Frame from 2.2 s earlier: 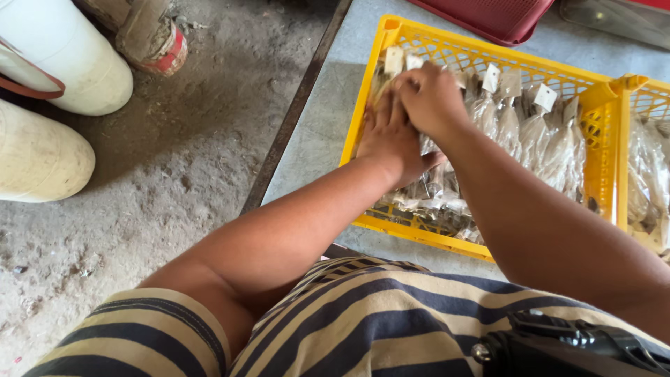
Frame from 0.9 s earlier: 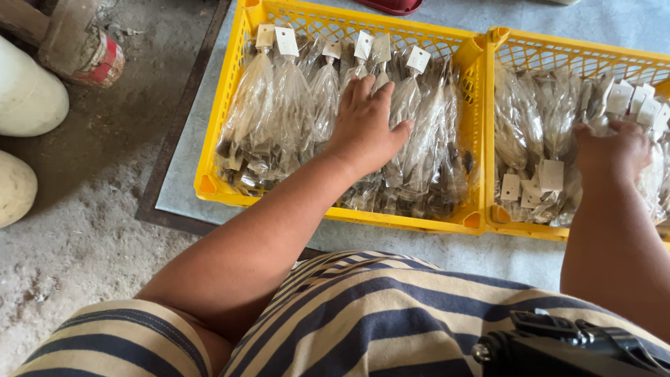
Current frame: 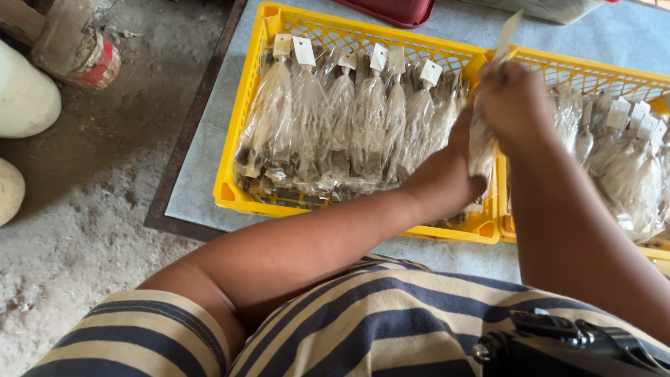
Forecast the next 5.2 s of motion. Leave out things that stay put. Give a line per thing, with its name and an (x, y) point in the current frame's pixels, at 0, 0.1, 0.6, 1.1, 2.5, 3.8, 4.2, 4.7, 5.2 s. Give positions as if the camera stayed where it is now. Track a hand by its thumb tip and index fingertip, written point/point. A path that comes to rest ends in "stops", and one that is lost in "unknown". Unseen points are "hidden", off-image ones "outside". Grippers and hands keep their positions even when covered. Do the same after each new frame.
tagged bundle of clear plastic packets: (483, 131) (483, 157) (486, 158) (460, 168) (447, 150) stops
tagged bundle of clear plastic packets: hidden hidden hidden hidden (629, 163) (434, 133) (418, 139) (411, 142) (411, 142)
left hand: (483, 182)/(463, 103) (483, 197)/(466, 122) (474, 189)/(463, 168) (463, 198)/(446, 187) (449, 160)/(443, 156) (444, 159)/(429, 121) (433, 180)/(408, 111) (424, 181)/(403, 113) (414, 127)/(392, 88)
right hand: (487, 74)/(489, 89) (474, 90)/(489, 96) (474, 100)/(515, 85) (426, 118)/(464, 82) (630, 133)/(627, 126) (457, 78)/(452, 70) (414, 114)/(432, 79) (410, 115)/(430, 79) (605, 140)/(658, 127)

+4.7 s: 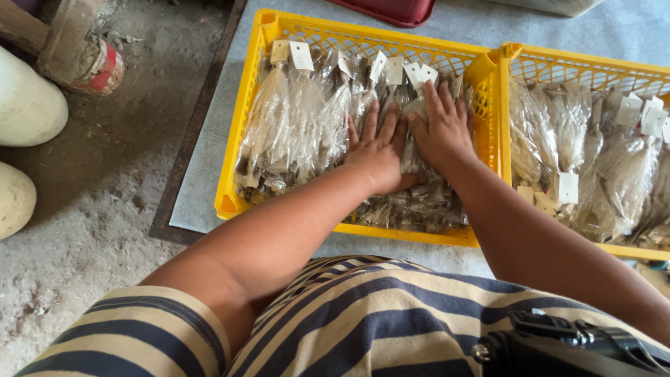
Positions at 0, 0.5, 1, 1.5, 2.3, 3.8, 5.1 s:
tagged bundle of clear plastic packets: hidden (616, 155) (601, 155) (457, 89) (447, 134) stops
left hand: (426, 182)/(404, 114) (415, 128)/(393, 88) (437, 130)/(423, 95) (496, 134)/(446, 51) (463, 177)/(451, 148) (450, 151)/(418, 96) (443, 124)/(412, 94)
right hand: (411, 116)/(431, 79) (610, 137)/(664, 124) (630, 118)/(633, 113) (464, 43)/(459, 35) (447, 81)/(445, 84) (408, 118)/(410, 84) (623, 109)/(639, 115)

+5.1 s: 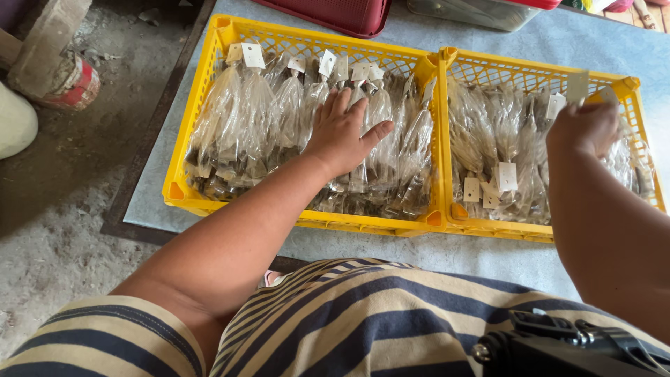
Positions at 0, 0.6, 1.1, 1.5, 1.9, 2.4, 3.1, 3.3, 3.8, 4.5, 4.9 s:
tagged bundle of clear plastic packets: (574, 136) (590, 111) (564, 77) (365, 38) (299, 123) (324, 128) (338, 114) stops
tagged bundle of clear plastic packets: hidden hidden hidden hidden hidden hidden (544, 145) (544, 145) (544, 145) (544, 145) (534, 157)
left hand: (391, 125)/(364, 94) (393, 96)/(375, 74) (392, 76)/(376, 59) (420, 96)/(375, 34) (367, 160)/(327, 118) (363, 90)/(365, 60) (393, 138)/(367, 81) (389, 145)/(364, 85) (377, 143)/(359, 84) (333, 109)/(302, 75) (325, 66)/(303, 58)
right hand: (571, 108)/(586, 113) (592, 71)/(601, 69) (592, 30)/(589, 31) outside (365, 63)/(378, 55) (385, 69)/(379, 56) (375, 96)/(373, 73) (369, 105)/(372, 79) (367, 100)/(371, 76) (543, 121)/(548, 111) (539, 129)/(538, 129)

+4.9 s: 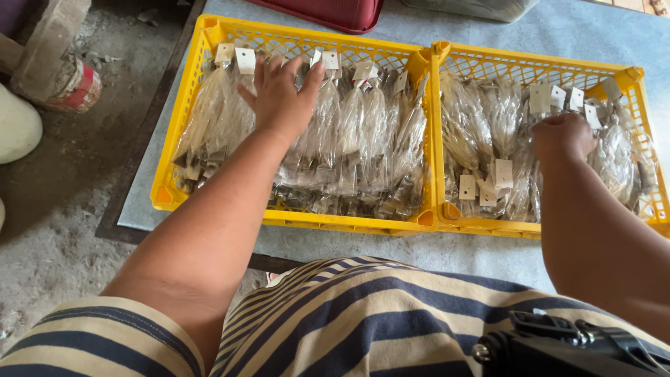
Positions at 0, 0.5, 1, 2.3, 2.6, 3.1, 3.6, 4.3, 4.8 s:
tagged bundle of clear plastic packets: (538, 162) (533, 169) (557, 124) (329, 95) (332, 60) (353, 92) (323, 127) (287, 112) (287, 112)
tagged bundle of clear plastic packets: hidden hidden hidden (335, 129) (326, 135) (240, 137) (262, 130) (294, 134) (216, 108)
left hand: (322, 69)/(301, 61) (380, 90)/(359, 74) (411, 95)/(391, 65) (378, 53)/(383, 40) (350, 49)/(369, 43) (272, 25)/(295, 40) (297, 39)/(316, 52) (340, 80)/(330, 43) (354, 135)/(349, 95)
right hand: (543, 128)/(542, 128) (530, 133)/(531, 134) (559, 50)/(570, 54) (391, 23)/(367, 34) (403, 10)/(383, 16) (394, 29)/(383, 41) (352, 89)/(362, 85) (357, 108)/(362, 86) (351, 139)/(358, 100)

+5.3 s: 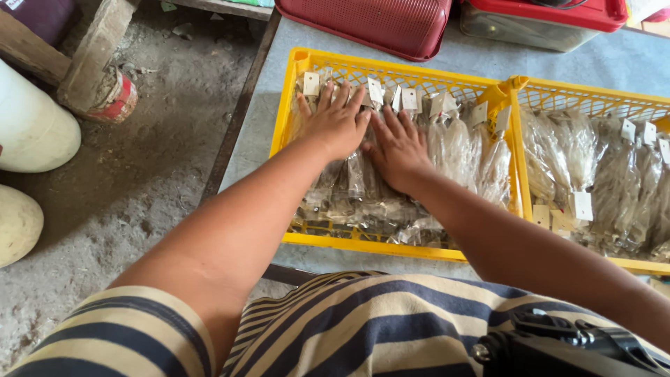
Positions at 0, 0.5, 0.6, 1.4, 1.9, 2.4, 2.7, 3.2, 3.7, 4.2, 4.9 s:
tagged bundle of clear plastic packets: hidden hidden hidden (532, 182) (543, 184) (468, 95) (397, 103) (259, 142) (265, 134) stops
tagged bundle of clear plastic packets: hidden hidden hidden hidden hidden hidden hidden (586, 190) (586, 190) (586, 190) (553, 193)
left hand: (367, 114)/(360, 86) (317, 99)/(313, 91) (304, 76)/(296, 70) (412, 109)/(411, 96) (421, 110)/(422, 99) (484, 123)/(435, 36) (385, 142)/(388, 47) (320, 134)/(288, 88) (342, 123)/(317, 89) (330, 115)/(304, 84) (398, 81)/(384, 73)
right hand: (366, 146)/(374, 112) (522, 93)/(519, 88) (567, 115)/(567, 112) (534, 148)/(555, 141) (529, 159)/(548, 147) (462, 48)/(465, 44) (422, 34)/(419, 38) (399, 85)/(396, 77) (355, 151)/(368, 113) (420, 109)/(432, 85) (542, 160)/(560, 158)

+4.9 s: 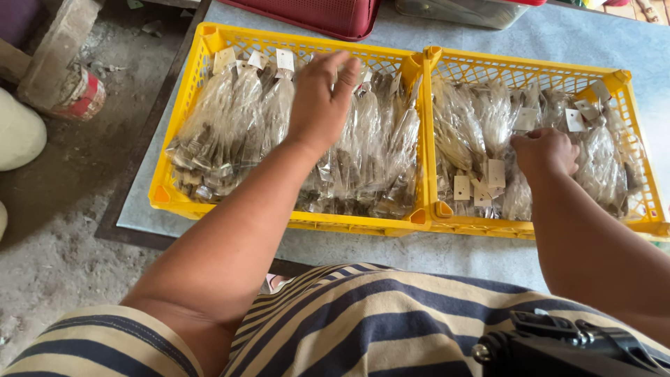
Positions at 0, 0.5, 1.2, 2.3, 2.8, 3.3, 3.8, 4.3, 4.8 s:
tagged bundle of clear plastic packets: (521, 173) (495, 111) (407, 130) (384, 155) (393, 148) stops
tagged bundle of clear plastic packets: (597, 168) (597, 168) (597, 168) (597, 168) (597, 168) (594, 155) (535, 127) (379, 99) (332, 135)
left hand: (356, 64)/(346, 57) (478, 129)/(451, 56) (427, 178)/(391, 127) (378, 141)/(376, 106) (382, 118)/(367, 97) (422, 111)/(414, 97) (466, 125)/(451, 84) (404, 141)/(376, 73) (360, 143)/(335, 127)
right hand: (513, 141)/(531, 138) (480, 66)/(490, 61) (407, 66)/(416, 81) (374, 134)/(386, 102) (427, 80)/(439, 59) (565, 133)/(577, 123) (522, 76)/(535, 61) (395, 26)/(408, 33) (376, 62)/(391, 55)

